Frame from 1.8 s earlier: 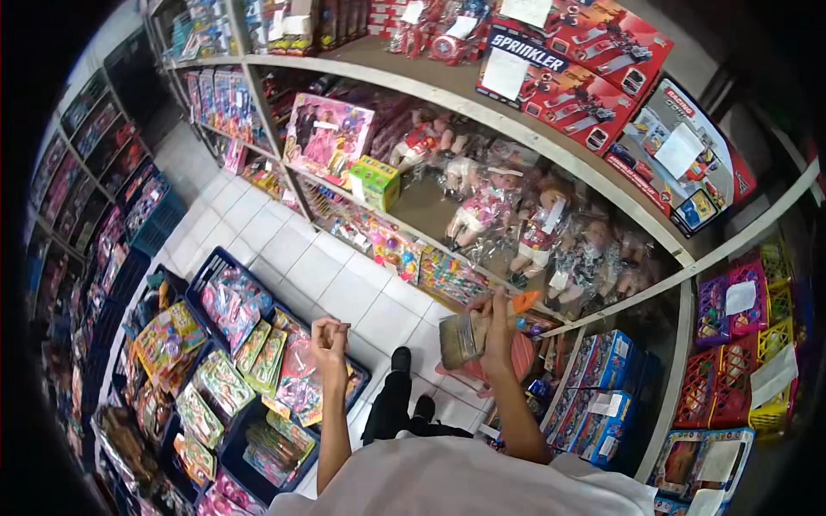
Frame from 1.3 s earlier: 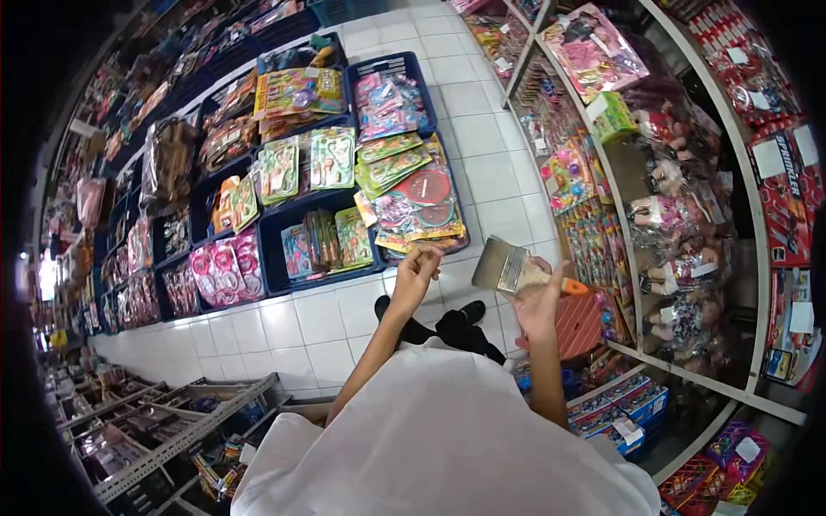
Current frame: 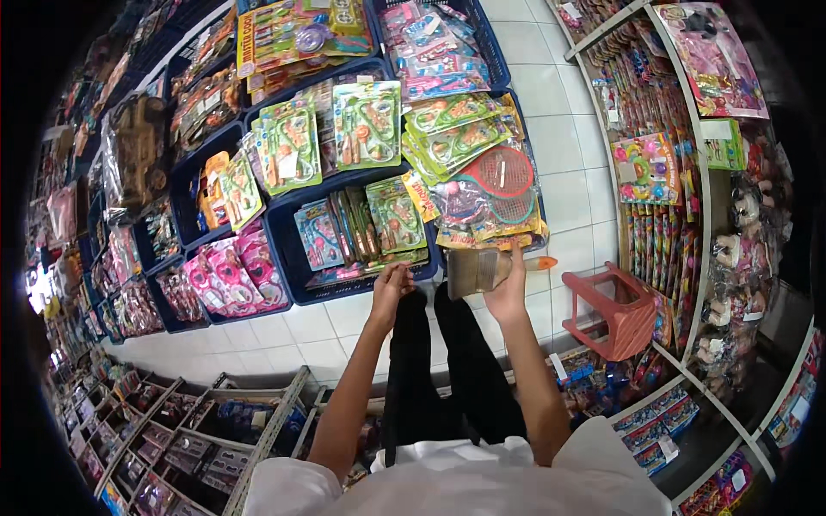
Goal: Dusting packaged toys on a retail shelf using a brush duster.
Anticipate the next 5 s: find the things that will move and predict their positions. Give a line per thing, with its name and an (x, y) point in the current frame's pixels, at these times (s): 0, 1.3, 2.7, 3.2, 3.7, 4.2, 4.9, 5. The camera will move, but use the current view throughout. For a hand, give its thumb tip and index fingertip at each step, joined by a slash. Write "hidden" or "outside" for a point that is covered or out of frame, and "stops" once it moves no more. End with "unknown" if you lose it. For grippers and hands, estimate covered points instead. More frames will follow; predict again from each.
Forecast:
wide paintbrush with orange-tipped handle: (493, 270) (458, 141) (473, 280) (400, 177) (393, 184) (493, 225) (541, 210) (541, 205)
pink doctor toy set pack: (441, 76) (442, 93) (399, 271) (337, 293) (343, 289) (358, 280) (422, 244) (422, 247)
green doctor toy set pack: (368, 124) (368, 124) (368, 124) (368, 124) (350, 202) (417, 204) (488, 201) (487, 199)
left hand: (401, 266)/(409, 264) (422, 116)/(421, 110) (386, 298)/(382, 289) (339, 320)/(337, 317) (346, 316)/(345, 315) (354, 310)/(351, 305) (404, 273)/(399, 266) (405, 274)/(399, 268)
right hand: (515, 244)/(490, 236) (463, 116)/(452, 121) (454, 263)/(453, 267) (378, 166)/(395, 159) (374, 186)/(383, 182) (484, 209)/(487, 213) (528, 195)/(539, 196) (527, 189)/(539, 191)

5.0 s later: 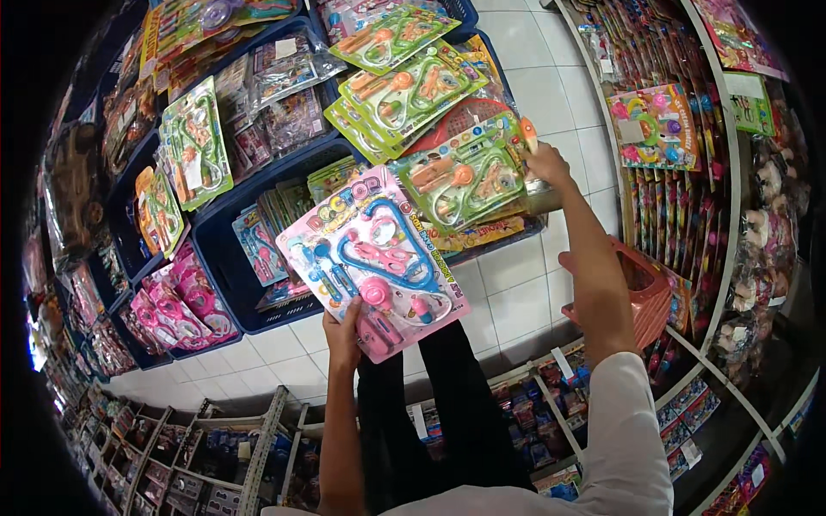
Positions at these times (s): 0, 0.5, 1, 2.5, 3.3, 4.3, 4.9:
wide paintbrush with orange-tipped handle: (537, 174) (529, 322) outside hidden hidden hidden hidden
pink doctor toy set pack: (372, 261) (348, 274) outside hidden hidden hidden outside
green doctor toy set pack: (463, 173) (494, 181) stops
left hand: (356, 299)/(349, 288) (333, 321)/(332, 306) outside/(230, 489) unknown
right hand: (518, 153)/(532, 156) (554, 281)/(516, 284) outside unknown

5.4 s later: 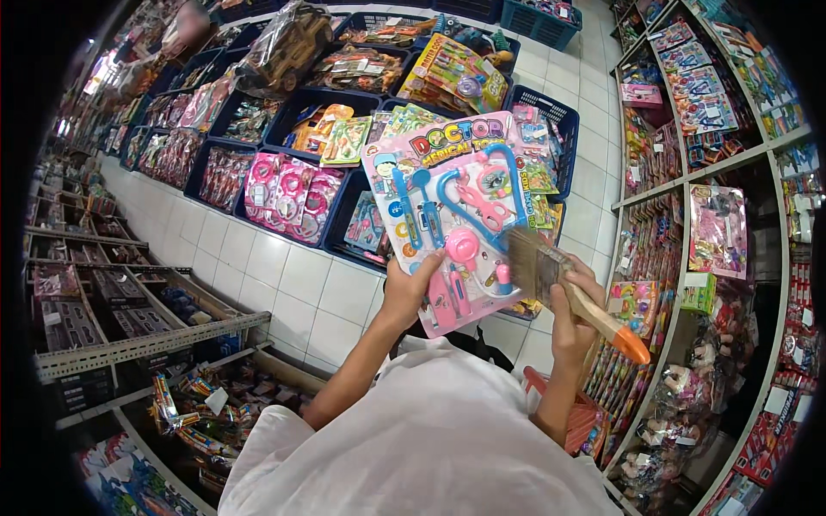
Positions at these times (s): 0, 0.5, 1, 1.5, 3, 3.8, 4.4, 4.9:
wide paintbrush with orange-tipped handle: (565, 286) (539, 294) (511, 262) (533, 269) (495, 233) (471, 245) (303, 216) (247, 246)
pink doctor toy set pack: (449, 219) (403, 203) (377, 229) (393, 207) (363, 198) (355, 201) (261, 147) (274, 128)
left hand: (440, 253)/(438, 244) (394, 239)/(394, 230) (377, 271)/(375, 259) (390, 258)/(387, 241) (365, 248)/(358, 235) (356, 237)/(354, 230) (245, 186)/(249, 176) (243, 151)/(259, 146)
right hand: (550, 289)/(563, 270) (525, 297)/(529, 280) (497, 265)/(501, 250) (513, 270)/(519, 250) (482, 235)/(486, 212) (458, 258)/(454, 238) (289, 218)/(297, 195) (242, 244)/(239, 222)

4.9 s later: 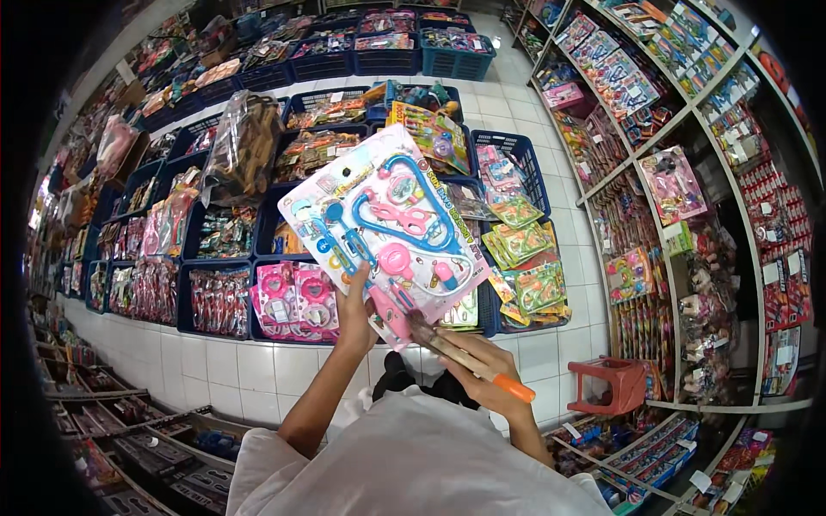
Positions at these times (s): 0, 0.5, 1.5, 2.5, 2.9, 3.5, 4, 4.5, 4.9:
wide paintbrush with orange-tipped handle: (462, 356) (490, 341) (415, 320) (464, 318) (440, 336) (425, 332) (434, 324) (419, 357) (442, 335)
pink doctor toy set pack: (385, 235) (401, 230) (278, 275) (333, 251) (316, 252) (333, 250) (315, 232) (328, 239) (321, 249)
left hand: (362, 267)/(359, 258) (382, 266)/(380, 255) (270, 314)/(279, 303) (321, 287)/(334, 291) (309, 301)/(314, 295) (342, 305)/(336, 295) (324, 295)/(315, 284) (332, 298)/(326, 290) (327, 305)/(321, 299)
right hand: (444, 358)/(440, 339) (475, 344)/(475, 323) (408, 336)/(413, 308) (450, 330)/(459, 304) (430, 346)/(429, 330) (406, 340)/(407, 322) (426, 330)/(425, 315) (411, 361)/(407, 346) (429, 340)/(433, 323)

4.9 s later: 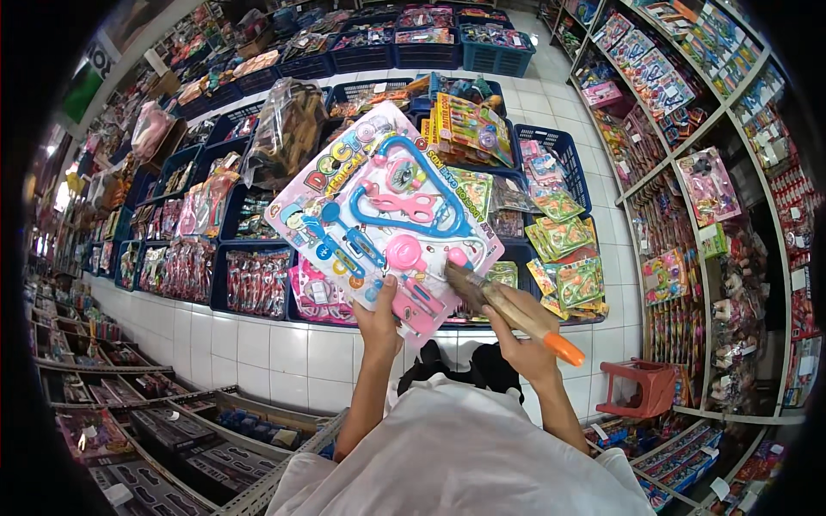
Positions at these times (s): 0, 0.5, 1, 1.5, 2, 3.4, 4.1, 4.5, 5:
wide paintbrush with orange-tipped handle: (503, 307) (487, 308) (473, 354) (465, 338) (466, 333) (471, 324) (517, 313) (540, 281) (540, 286)
pink doctor toy set pack: (385, 219) (384, 218) (344, 233) (338, 241) (336, 245) (340, 240) (357, 249) (353, 241) (359, 245)
left hand: (388, 274)/(380, 270) (409, 297)/(404, 295) (391, 305)/(382, 299) (378, 304)/(364, 299) (367, 301)/(363, 296) (370, 295)/(358, 286) (354, 299)/(355, 288) (358, 298)/(342, 286) (365, 304)/(346, 291)
right hand: (490, 312)/(496, 295) (480, 313)/(481, 287) (467, 345)/(467, 329) (457, 334)/(456, 311) (462, 330)/(459, 309) (465, 323)/(460, 305) (496, 315)/(509, 279) (526, 276)/(537, 251) (520, 280)/(532, 252)

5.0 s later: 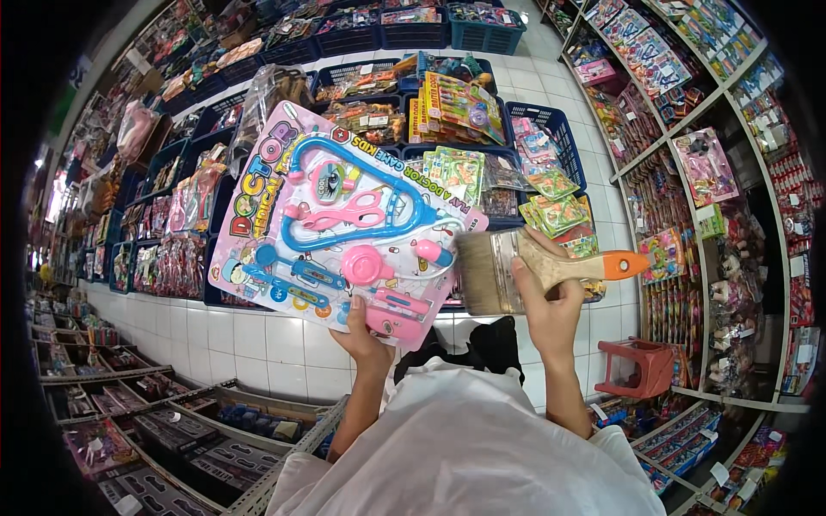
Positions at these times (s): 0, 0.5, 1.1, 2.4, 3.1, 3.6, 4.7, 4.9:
wide paintbrush with orange-tipped handle: (539, 271) (551, 267) (545, 286) (513, 277) (504, 270) (534, 264) (513, 280) (465, 353)
pink doctor toy set pack: (346, 232) (351, 224) (364, 220) (366, 229) (336, 218) (323, 221) (354, 224) (354, 220)
left hand: (355, 295)/(335, 281) (367, 299)/(356, 292) (384, 306)/(378, 302) (391, 316)/(384, 307) (367, 308)/(346, 294) (343, 281)/(331, 276) (353, 273)/(343, 258) (356, 268)/(347, 256)
right hand: (518, 266)/(530, 235) (535, 271)/(537, 250) (526, 296)/(528, 272) (497, 288)/(499, 269) (494, 270)/(497, 264) (511, 265)/(518, 250) (497, 283)/(499, 261) (450, 360)/(440, 346)

